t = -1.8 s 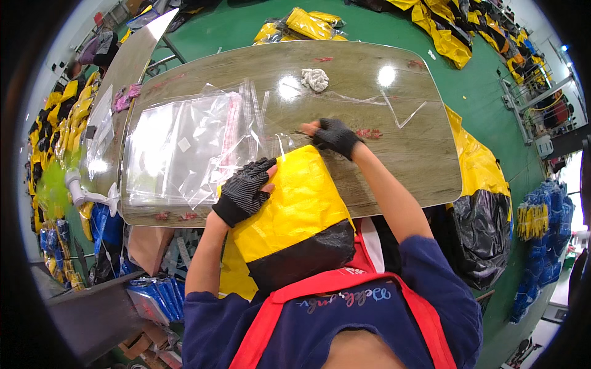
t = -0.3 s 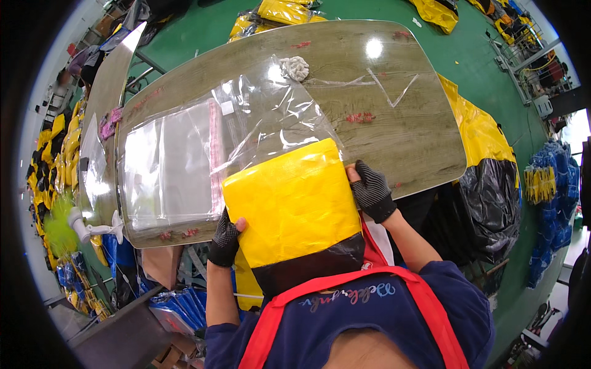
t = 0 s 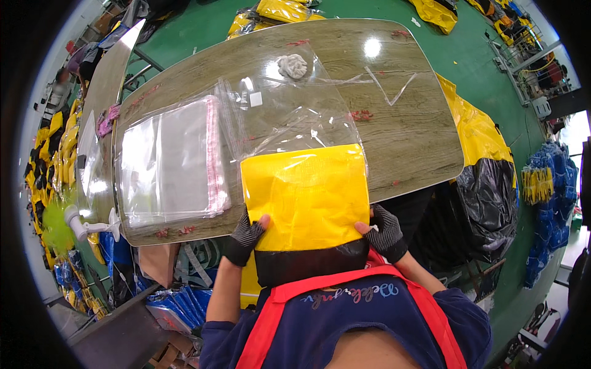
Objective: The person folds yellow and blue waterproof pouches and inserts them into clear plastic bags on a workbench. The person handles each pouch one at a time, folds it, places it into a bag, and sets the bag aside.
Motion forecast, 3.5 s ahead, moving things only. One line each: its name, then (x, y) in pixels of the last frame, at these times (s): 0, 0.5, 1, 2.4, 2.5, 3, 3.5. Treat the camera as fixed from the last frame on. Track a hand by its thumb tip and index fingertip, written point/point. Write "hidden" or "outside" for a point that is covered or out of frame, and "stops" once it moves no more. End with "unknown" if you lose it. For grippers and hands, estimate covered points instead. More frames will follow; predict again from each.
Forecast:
yellow and black waterproof pouch: (307, 212) (296, 215) (310, 210) (326, 207) (321, 211) (335, 210) (325, 209)
clear plastic bag: (295, 115) (302, 116) (309, 115) (330, 135) (324, 136) (328, 146) (327, 150)
left hand: (267, 219)/(263, 201) (253, 227)/(253, 205) (257, 195)/(258, 190) (285, 235)/(287, 216) (287, 246)/(293, 231) (295, 212)/(294, 198) (275, 208)/(281, 201)
right hand: (355, 221)/(363, 214) (340, 265)/(348, 213) (358, 157)/(348, 161) (369, 233)/(368, 199) (364, 225)/(365, 205) (374, 202)/(370, 184) (372, 209)/(372, 190)

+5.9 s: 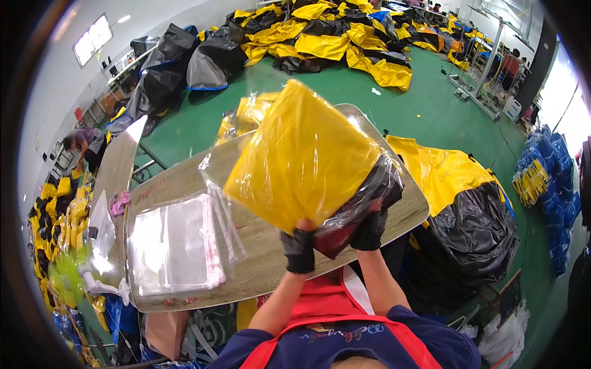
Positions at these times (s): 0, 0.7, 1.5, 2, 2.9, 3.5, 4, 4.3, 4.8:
yellow and black waterproof pouch: (312, 166) (321, 187) (318, 256) (320, 260) (314, 252) (322, 263) (288, 182) (311, 97) (311, 97)
clear plastic bag: (305, 159) (321, 187) (313, 239) (317, 243) (308, 238) (322, 258) (285, 177) (311, 97) (311, 97)
left hand: (300, 226)/(288, 212) (280, 217)/(257, 178) (248, 186)/(264, 188) (262, 189)/(266, 188) (244, 198)/(248, 193) (290, 219)/(293, 205) (214, 167)/(240, 173) (254, 165)/(267, 170) (256, 209)/(266, 213)
right hand: (378, 199)/(375, 186) (385, 174)/(371, 162) (344, 162)/(343, 169) (266, 185)/(267, 183) (335, 162)/(327, 167) (317, 227)/(312, 215) (412, 208)/(416, 208) (446, 194)/(445, 196) (426, 200)/(436, 202)

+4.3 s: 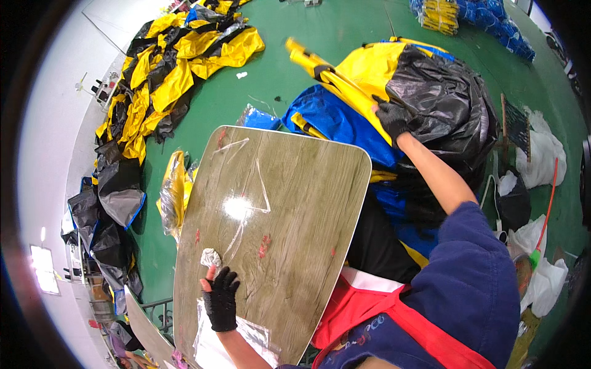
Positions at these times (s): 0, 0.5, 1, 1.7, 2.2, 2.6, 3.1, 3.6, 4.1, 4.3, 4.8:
yellow and black waterproof pouch: (397, 92) (382, 106) (328, 205) (254, 265) (271, 266) (285, 296) (310, 288) (311, 296) (290, 282) (287, 284) (284, 281)
left hand: (198, 279)/(212, 264) (236, 302)/(247, 290) (193, 280)/(223, 264) (196, 338)/(190, 334) (302, 274)/(278, 254) (286, 261)/(274, 243) (203, 365)/(193, 358) (282, 326)/(254, 311) (323, 301)/(313, 279) (275, 354)/(266, 339) (254, 353)/(230, 360)
right hand: (373, 110)/(375, 110) (363, 130)/(372, 121) (374, 303)/(364, 298) (311, 211)/(297, 193) (209, 158)/(210, 144) (352, 218)/(330, 224) (351, 222)/(327, 220) (374, 275)/(346, 266) (274, 249)/(277, 235) (295, 221)/(302, 214) (294, 226)/(301, 215)

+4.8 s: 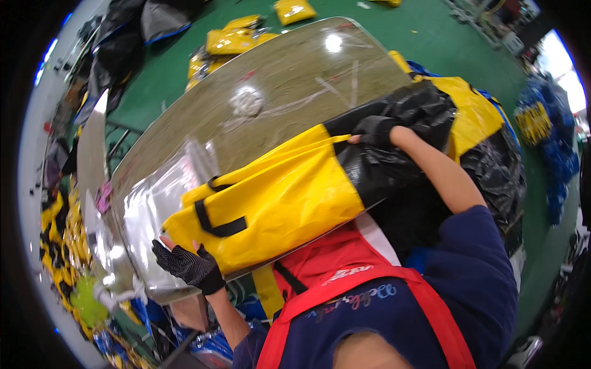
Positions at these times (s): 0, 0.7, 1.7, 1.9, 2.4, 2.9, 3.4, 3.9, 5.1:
yellow and black waterproof pouch: (314, 180) (310, 176) (274, 203) (284, 203) (335, 182) (338, 182) (348, 198) (346, 136) (338, 186)
clear plastic bag: hidden hidden hidden hidden hidden hidden hidden (176, 226) (207, 215)
left hand: (206, 237)/(175, 231) (349, 161)/(330, 130) (285, 189)/(273, 163) (214, 230)/(192, 223) (311, 163)/(297, 153) (359, 163)/(364, 138) (329, 167)/(341, 150) (272, 120)/(265, 121) (249, 201)/(245, 182)
right hand: (351, 141)/(358, 138) (397, 115)/(408, 117) (285, 207)/(278, 164) (297, 203)/(287, 172) (295, 207)/(287, 188) (361, 244)/(353, 234) (386, 186)/(384, 173) (382, 148)/(379, 130) (380, 176)/(368, 152)

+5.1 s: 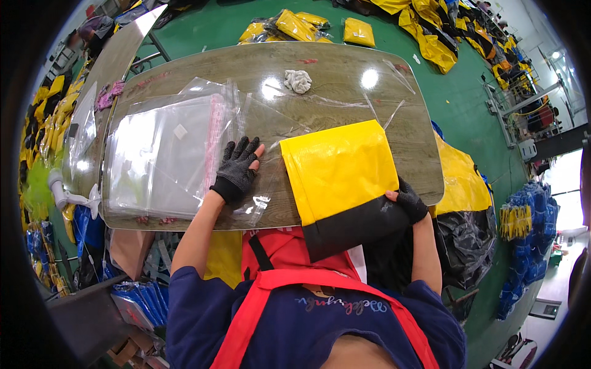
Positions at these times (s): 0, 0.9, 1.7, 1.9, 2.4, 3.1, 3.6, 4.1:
yellow and black waterproof pouch: (344, 187) (276, 215) (296, 214) (304, 220) (319, 221) (315, 219) (316, 220) (310, 218)
clear plastic bag: (217, 152) (279, 113) (317, 123) (331, 138) (342, 146) (346, 151) (341, 179) (337, 176)
left hand: (256, 164)/(260, 146) (253, 194)/(254, 167) (255, 183)/(256, 176) (269, 214)/(270, 203) (252, 242)/(259, 208) (264, 211)/(268, 199) (256, 192)/(269, 189) (268, 180)/(278, 177)
right hand: (386, 193)/(381, 171) (321, 158)/(320, 159) (346, 214)/(345, 215) (360, 229)/(356, 226) (350, 256)/(351, 227) (367, 215)/(360, 205) (360, 221)/(357, 216) (354, 201)/(347, 195)

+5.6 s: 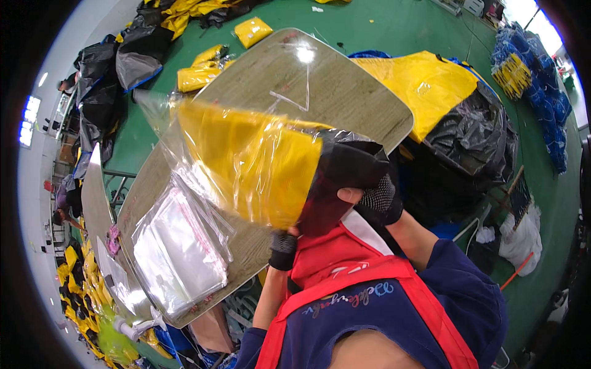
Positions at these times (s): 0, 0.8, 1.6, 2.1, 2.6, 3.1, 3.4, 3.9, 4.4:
yellow and black waterproof pouch: (282, 171) (291, 101) (278, 145) (234, 159) (284, 238) (307, 213) stops
clear plastic bag: (235, 161) (264, 83) (273, 132) (230, 141) (256, 199) (298, 193) (294, 195) (295, 192) (297, 197)
left hand: (301, 230)/(293, 217) (228, 163)/(232, 144) (253, 190)/(189, 155) (123, 198)/(141, 170) (102, 195)/(137, 180) (213, 147)/(233, 141) (216, 159)/(228, 152) (215, 162)/(229, 156) (223, 157)/(234, 157)
right hand: (334, 204)/(336, 145) (379, 130)/(368, 108) (354, 108)/(346, 82) (308, 47)/(300, 41) (323, 8)/(313, 42) (223, 148)/(225, 145) (220, 153)/(223, 150) (273, 28)/(274, 30) (225, 149)/(223, 145)

